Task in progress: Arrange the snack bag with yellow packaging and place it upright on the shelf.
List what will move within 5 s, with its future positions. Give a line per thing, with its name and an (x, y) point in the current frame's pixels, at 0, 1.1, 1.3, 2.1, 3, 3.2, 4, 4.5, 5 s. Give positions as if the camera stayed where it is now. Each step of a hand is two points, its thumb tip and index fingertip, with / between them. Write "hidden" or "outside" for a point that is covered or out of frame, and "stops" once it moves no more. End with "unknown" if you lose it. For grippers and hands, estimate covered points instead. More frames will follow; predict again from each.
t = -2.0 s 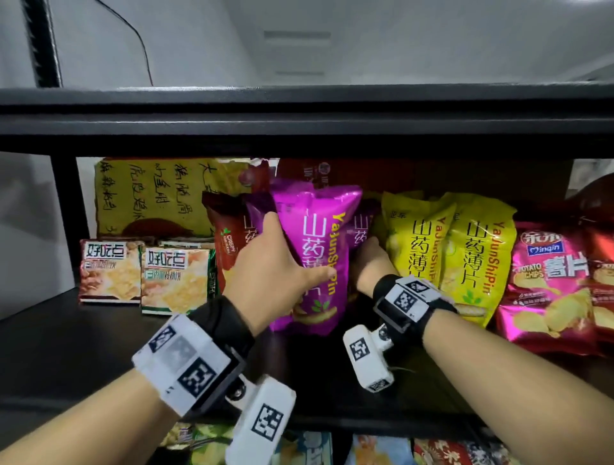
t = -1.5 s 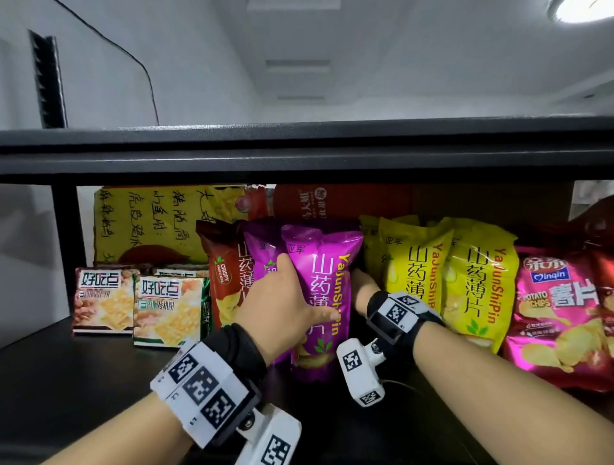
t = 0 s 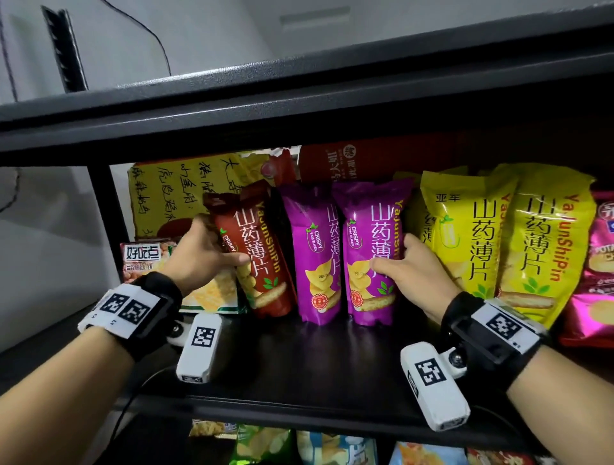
yellow yam chips bag: (465, 240) (465, 240) (466, 250) (420, 288) (339, 254) (324, 258) (283, 272) (274, 252) (288, 252)
left hand: (248, 259)/(222, 228) (406, 260)/(408, 231) (454, 265)/(452, 228) (446, 318)/(413, 241) (313, 263)/(339, 269) (295, 249)/(337, 250) (309, 301)/(297, 223) (314, 299)/(283, 188) (301, 307)/(264, 208)
right hand: (365, 263)/(376, 246) (505, 191)/(503, 185) (477, 214)/(489, 222) (446, 190)/(439, 235) (355, 205)/(313, 235) (336, 225)/(313, 251) (296, 217)/(273, 254) (284, 190)/(254, 225) (294, 310)/(295, 236)

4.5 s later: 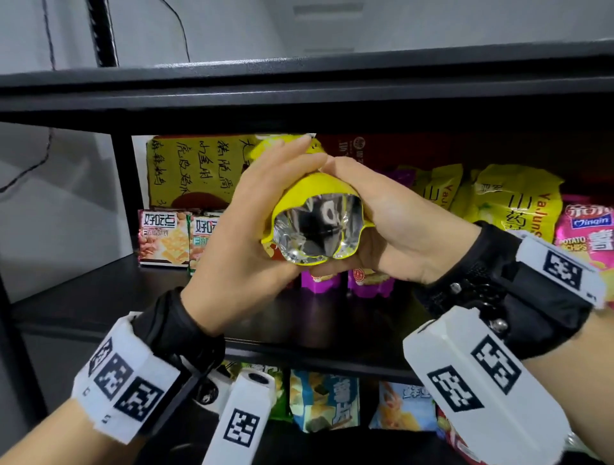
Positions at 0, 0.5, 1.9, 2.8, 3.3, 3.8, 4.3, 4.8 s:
yellow yam chips bag: (312, 206) (313, 212) (302, 250) (313, 237) (310, 237) (337, 231) stops
yellow yam chips bag: (437, 194) (437, 194) (437, 194) (430, 221) (441, 226) (452, 249) (442, 258) (436, 261)
left hand: (338, 245)/(324, 157) (324, 256)/(296, 178) (315, 243)/(305, 226) (329, 257)/(300, 225) (327, 259)/(293, 224) (412, 230)/(362, 179) (429, 179)/(431, 189) (413, 187)/(421, 193)
right hand: (319, 162)/(288, 190) (312, 265)/(315, 207) (333, 283)/(319, 233) (409, 235)/(429, 226) (422, 232)/(447, 235) (445, 274)/(441, 242) (449, 180)/(432, 189) (474, 166)/(443, 212)

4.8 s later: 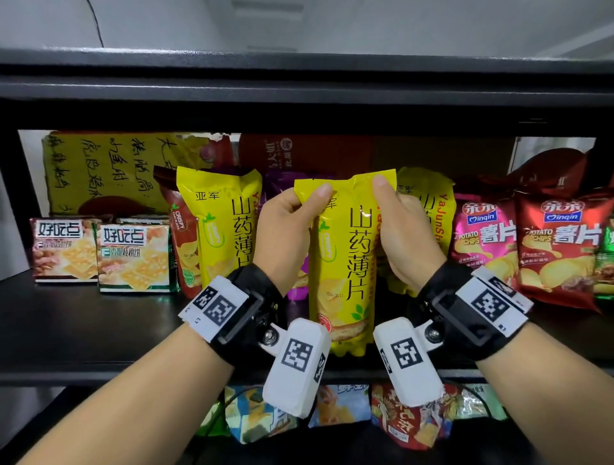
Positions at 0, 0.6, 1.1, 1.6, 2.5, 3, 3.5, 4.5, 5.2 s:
yellow yam chips bag: (344, 263) (343, 262) (376, 240) (387, 267) (356, 292) (359, 265) (361, 246) (318, 245) (286, 245)
left hand: (325, 191)/(335, 196) (349, 287)/(339, 239) (299, 279)/(332, 214) (395, 290)/(389, 203) (370, 197)/(350, 212) unknown
right hand: (374, 171)/(359, 213) (347, 267)/(343, 237) (377, 249)/(352, 241) (432, 177)/(418, 140) (367, 256)/(341, 234) unknown

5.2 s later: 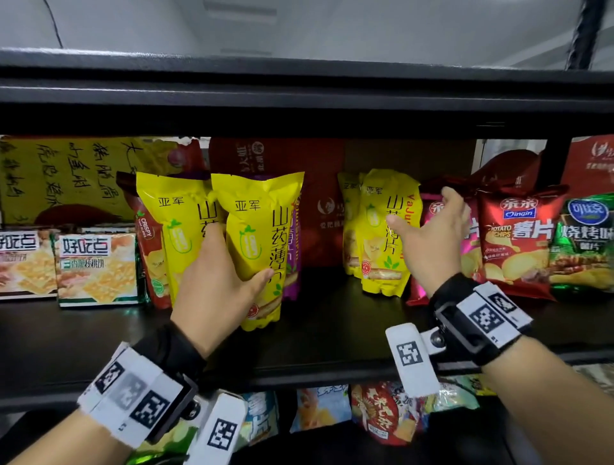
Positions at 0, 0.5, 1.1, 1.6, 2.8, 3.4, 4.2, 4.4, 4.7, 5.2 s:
yellow yam chips bag: (387, 233) (389, 234) (352, 262) (283, 254) outside outside outside outside hidden hidden
yellow yam chips bag: (351, 223) (351, 223) (362, 224) (367, 225) (22, 212) outside (147, 273) (262, 278) (337, 274) (375, 266)
left hand: (275, 270)/(237, 239) (260, 283)/(230, 225) (330, 267)/(313, 245) (257, 260)/(260, 256) outside outside (174, 212)/(165, 194) (267, 209)/(262, 192) (312, 189)/(330, 197) (384, 284)/(369, 248)
right hand: (388, 215)/(441, 191) (402, 226)/(429, 241) (370, 248)/(359, 244) (348, 218)/(373, 221) outside/(46, 203) outside (157, 243)/(177, 201) (292, 177)/(266, 200) (375, 183)/(368, 233) (389, 208)/(367, 218)

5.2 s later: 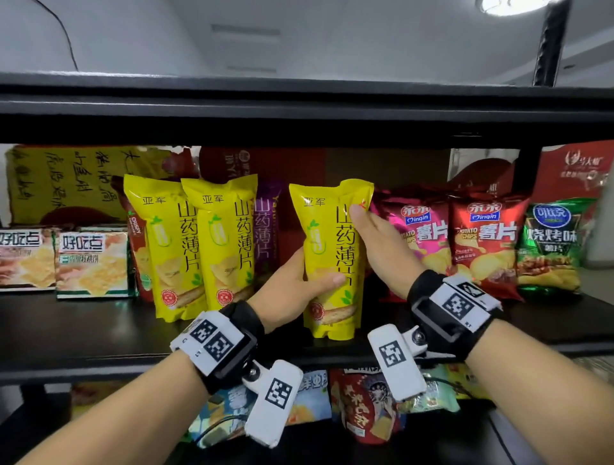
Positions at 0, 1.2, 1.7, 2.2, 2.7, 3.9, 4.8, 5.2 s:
yellow yam chips bag: (333, 259) (404, 234) (391, 234) (445, 284) (394, 261) (386, 260) (390, 287) (388, 265)
left hand: (343, 276)/(335, 246) (371, 235)/(347, 173) (352, 182)/(326, 170) (417, 335)/(410, 266) (383, 279)/(339, 268) (363, 279)/(335, 268) (336, 264)/(342, 273) (341, 278)/(334, 266)
right hand: (348, 207)/(331, 217) (396, 188)/(362, 208) (373, 243)/(358, 226) (379, 239)/(359, 256) (379, 252)/(362, 235) (369, 272)/(361, 276) (361, 274)/(340, 273) (356, 287)/(344, 268)

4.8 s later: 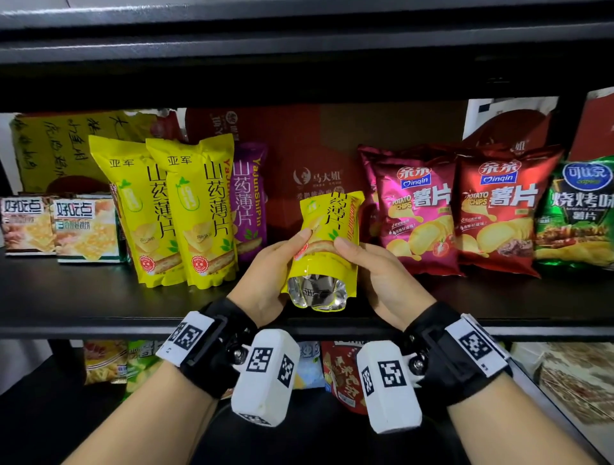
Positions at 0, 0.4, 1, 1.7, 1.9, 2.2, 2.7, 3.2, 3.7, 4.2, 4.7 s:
yellow yam chips bag: (140, 211) (140, 211) (140, 211) (149, 215) (149, 216) (162, 217) (264, 215) (300, 203) (290, 200) (287, 201) (286, 196)
yellow yam chips bag: (198, 211) (198, 211) (198, 211) (198, 211) (198, 211) (211, 211) (315, 210) (357, 200) (346, 195) (338, 196) (342, 184)
yellow yam chips bag: (324, 249) (320, 223) (290, 210) (283, 186) (274, 180) (274, 180) hidden hidden hidden hidden hidden
left hand: (310, 231)/(325, 241) (315, 245)/(314, 233) (170, 218)/(120, 188) (176, 229)/(153, 206) (177, 236)/(157, 214) (185, 242)/(162, 212) (270, 242)/(257, 211) (305, 221)/(281, 195) (294, 220)/(276, 195) (287, 214)/(267, 177) (369, 216)/(350, 186)
right hand: (336, 241)/(319, 241) (329, 255)/(323, 235) (315, 256)/(316, 238) (303, 226)/(320, 213) (291, 214)/(330, 207) (225, 233)/(236, 207) (305, 241)/(309, 210) (335, 214)/(373, 196) (329, 213)/(371, 193) (328, 214)/(355, 203) (417, 192)/(444, 207)

